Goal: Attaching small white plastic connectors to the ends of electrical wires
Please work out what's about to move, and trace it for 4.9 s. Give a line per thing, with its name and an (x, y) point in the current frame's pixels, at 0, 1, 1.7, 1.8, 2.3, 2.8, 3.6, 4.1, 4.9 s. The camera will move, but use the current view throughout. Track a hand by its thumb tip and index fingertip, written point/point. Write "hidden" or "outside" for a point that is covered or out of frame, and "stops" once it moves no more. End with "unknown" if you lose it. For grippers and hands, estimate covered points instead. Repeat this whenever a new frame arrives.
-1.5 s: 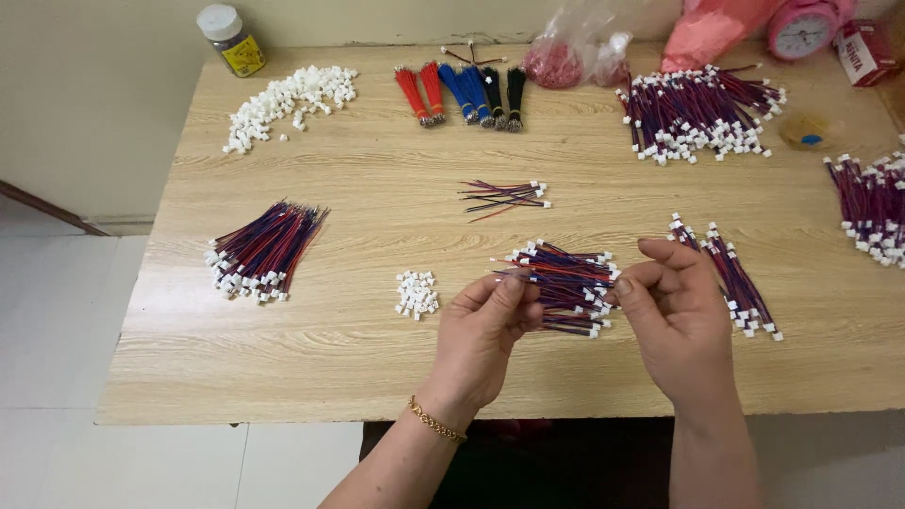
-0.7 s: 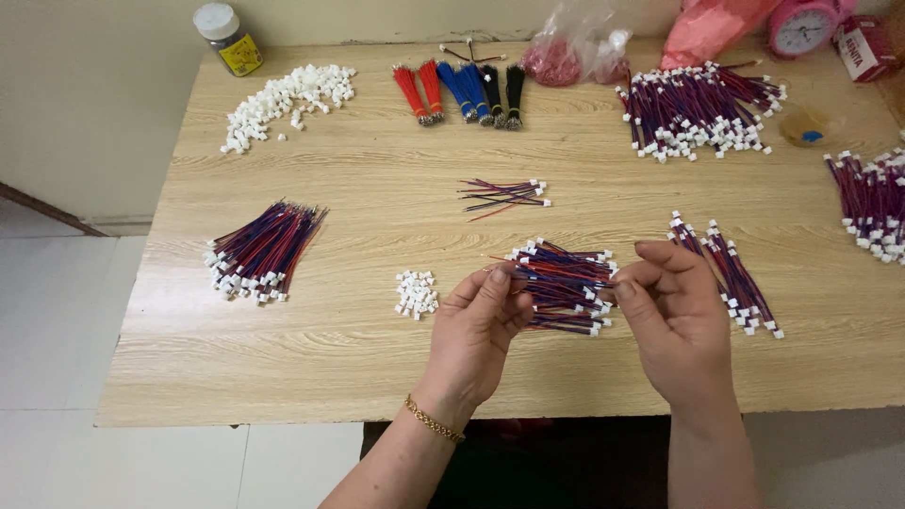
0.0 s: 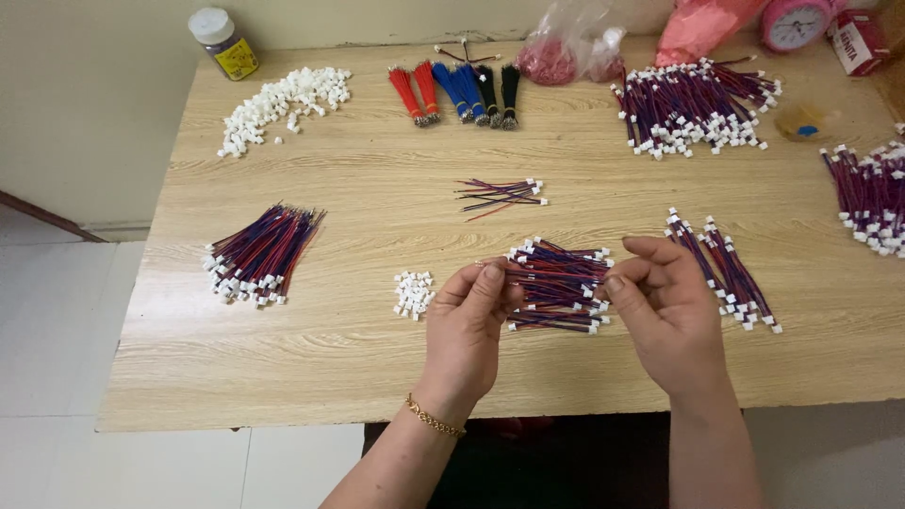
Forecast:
red, blue and black wire set with white plug: (554, 280) (553, 288) (539, 288) (539, 288) (534, 292) stops
left hand: (494, 268)/(500, 264) (518, 273)/(524, 267) (525, 291)/(525, 277) (523, 292)/(524, 283) (507, 277)/(511, 271) (514, 281)/(519, 278) stops
right hand: (615, 284)/(633, 244) (554, 294)/(547, 297) (541, 294)/(535, 291) (545, 291)/(541, 286) (544, 292)/(539, 288) (540, 302)/(538, 298) (545, 295)/(540, 291) (537, 297)/(531, 291) (537, 294)/(534, 300)

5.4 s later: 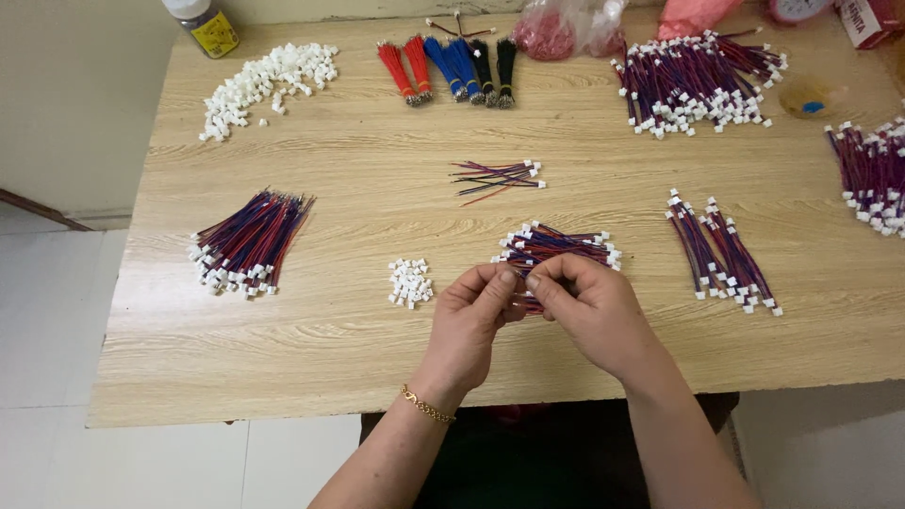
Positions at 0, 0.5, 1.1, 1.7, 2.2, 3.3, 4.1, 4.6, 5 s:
red, blue and black wire set with white plug: (526, 280) (525, 278) (525, 282) (523, 285) (518, 284) (503, 305) (517, 287) stops
left hand: (508, 272)/(515, 274) (502, 268)/(516, 274) (508, 274)/(514, 277) (506, 275)/(512, 279) (499, 275)/(506, 276) (397, 300)/(388, 290) (449, 272)/(446, 255) (488, 284)/(490, 267) (493, 288)/(497, 273)
right hand: (534, 280)/(529, 285) (530, 276)/(527, 282) (529, 283)/(526, 290) (530, 284)/(525, 292) (522, 284)/(519, 290) (494, 304)/(494, 307) (502, 289)/(501, 297) (514, 286)/(511, 292) (516, 289)/(512, 296)

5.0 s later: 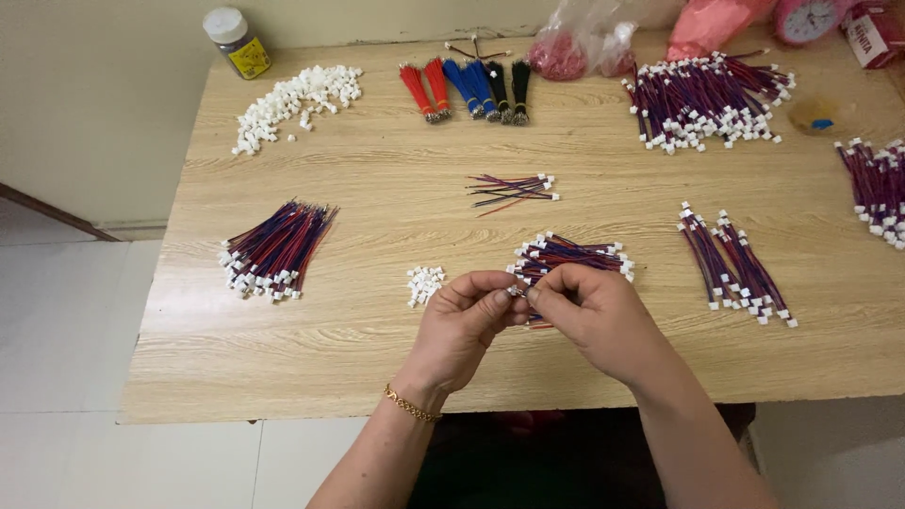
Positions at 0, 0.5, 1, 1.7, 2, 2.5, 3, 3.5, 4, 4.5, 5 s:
left hand: (509, 294)/(513, 281) (509, 296)/(513, 283) (510, 299)/(516, 286) (512, 302)/(520, 291) (513, 302)/(519, 290) (514, 299)/(518, 284) (511, 299)/(515, 286) (520, 299)/(524, 286) (503, 275)/(508, 266) (506, 281)/(511, 270) (515, 286)/(520, 274)
right hand: (532, 295)/(528, 302) (535, 296)/(532, 305) (541, 298)/(539, 309) (538, 302)/(544, 306) (535, 300)/(540, 308) (542, 296)/(539, 299) (536, 297)/(533, 303) (534, 295)/(532, 301) (543, 286)/(531, 288) (546, 287)/(542, 281) (549, 282)/(559, 285)

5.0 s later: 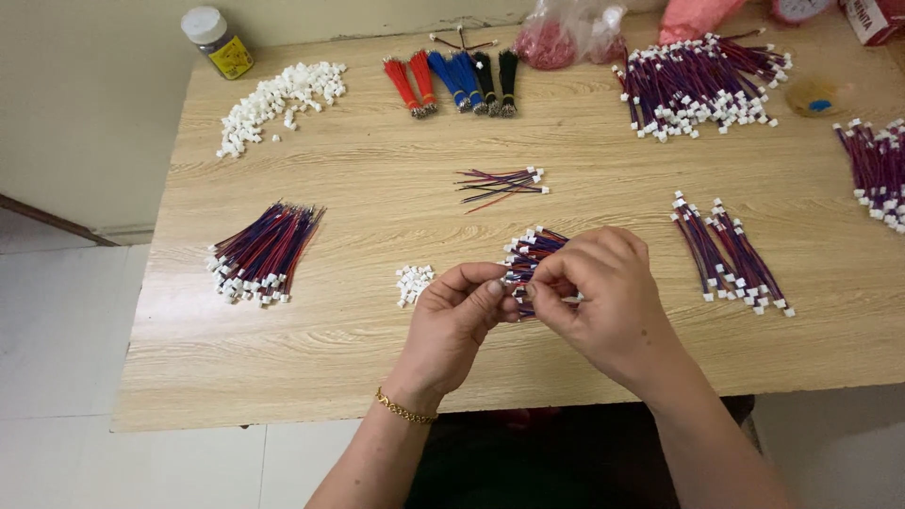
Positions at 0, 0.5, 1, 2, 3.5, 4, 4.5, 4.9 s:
red, blue and black wire set with white plug: (537, 290) (536, 290) (538, 291) (546, 278) (556, 198) (763, 208) (806, 228) (806, 228)
small white plastic connector: (503, 283) (503, 284) (511, 286) (516, 279) (496, 171) (743, 172) (786, 192) (786, 192)
left hand: (498, 285)/(503, 273) (499, 287)/(504, 275) (505, 288)/(509, 278) (506, 280)/(510, 270) (468, 217)/(472, 197) unknown
right hand: (530, 282)/(540, 285) (532, 286)/(543, 293) (527, 282)/(535, 293) (526, 276)/(522, 281) (610, 206)/(610, 174) (778, 229)/(800, 211) (748, 230)/(759, 219) (538, 201)/(544, 186)

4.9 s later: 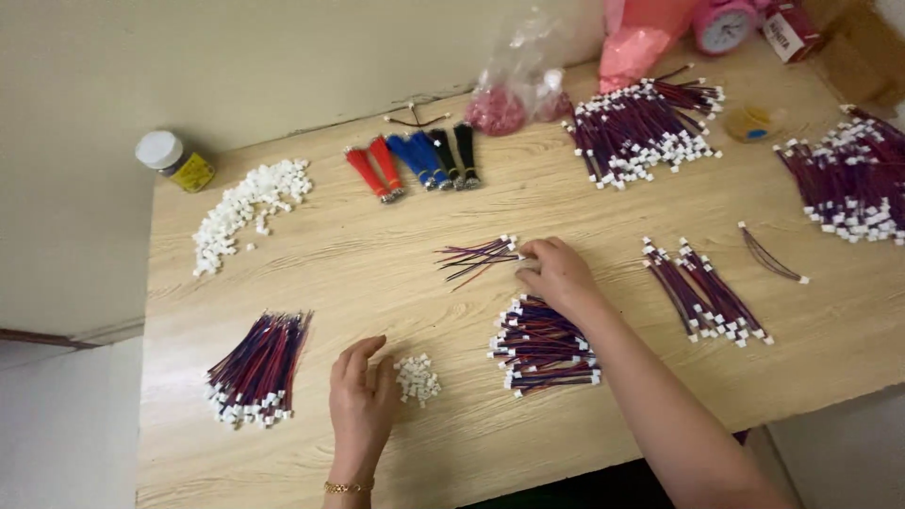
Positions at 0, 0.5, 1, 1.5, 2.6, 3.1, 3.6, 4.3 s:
red, blue and black wire set with white plug: (485, 262) (507, 251) (526, 287) (552, 337) (498, 356) (497, 334) (495, 336) (490, 339)
red, blue and black wire set with white plug: (477, 253) (477, 288) (480, 297) (482, 307) stops
left hand: (386, 364)/(383, 341) (435, 335)/(416, 300) (529, 320)/(535, 292) (530, 342)/(533, 346) (493, 345)/(499, 346) (479, 328)/(486, 321) (483, 326)/(486, 322) (482, 329)/(486, 330)
right hand: (518, 270)/(522, 253) (532, 250)/(532, 242) (537, 321)/(530, 309) (557, 343)/(552, 332) (511, 346)/(504, 345) (517, 332)/(511, 335) (508, 337)/(506, 341) (502, 335)/(500, 337)

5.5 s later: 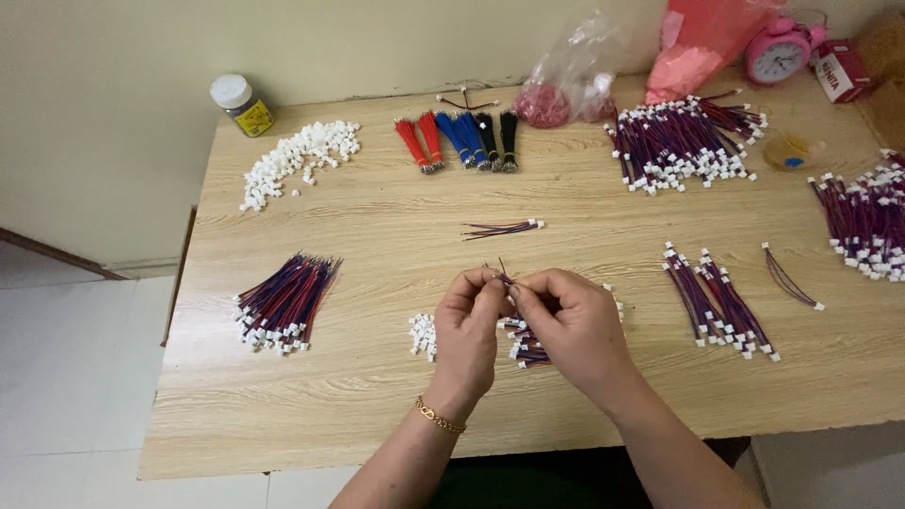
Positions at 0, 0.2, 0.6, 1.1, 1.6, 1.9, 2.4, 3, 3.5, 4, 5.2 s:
red, blue and black wire set with white plug: (509, 283) (511, 282) (509, 282) (491, 317) (486, 339) (494, 335) (506, 316) (514, 316) (519, 317) (519, 316) (516, 303)
small white plastic connector: hidden hidden hidden hidden hidden (415, 320) (470, 308) (488, 310) (496, 314) (497, 315) (494, 301)
left hand: (498, 281)/(503, 281) (495, 276)/(500, 271) (494, 274)/(505, 280) (469, 310)/(476, 311) (402, 327)/(400, 316) (414, 326)/(414, 319) (462, 309)/(465, 296) (480, 309)/(488, 299) (488, 313)/(493, 302) (487, 314)/(493, 305) (486, 302)/(493, 294)
right hand: (515, 291)/(512, 292) (519, 290)/(514, 292) (520, 290)/(516, 297) (496, 319)/(494, 316) (480, 345)/(482, 346) (487, 340)/(487, 341) (502, 322)/(505, 326) (511, 324)/(513, 332) (521, 324)/(521, 333) (515, 322)/(518, 329) (514, 311)/(522, 316)

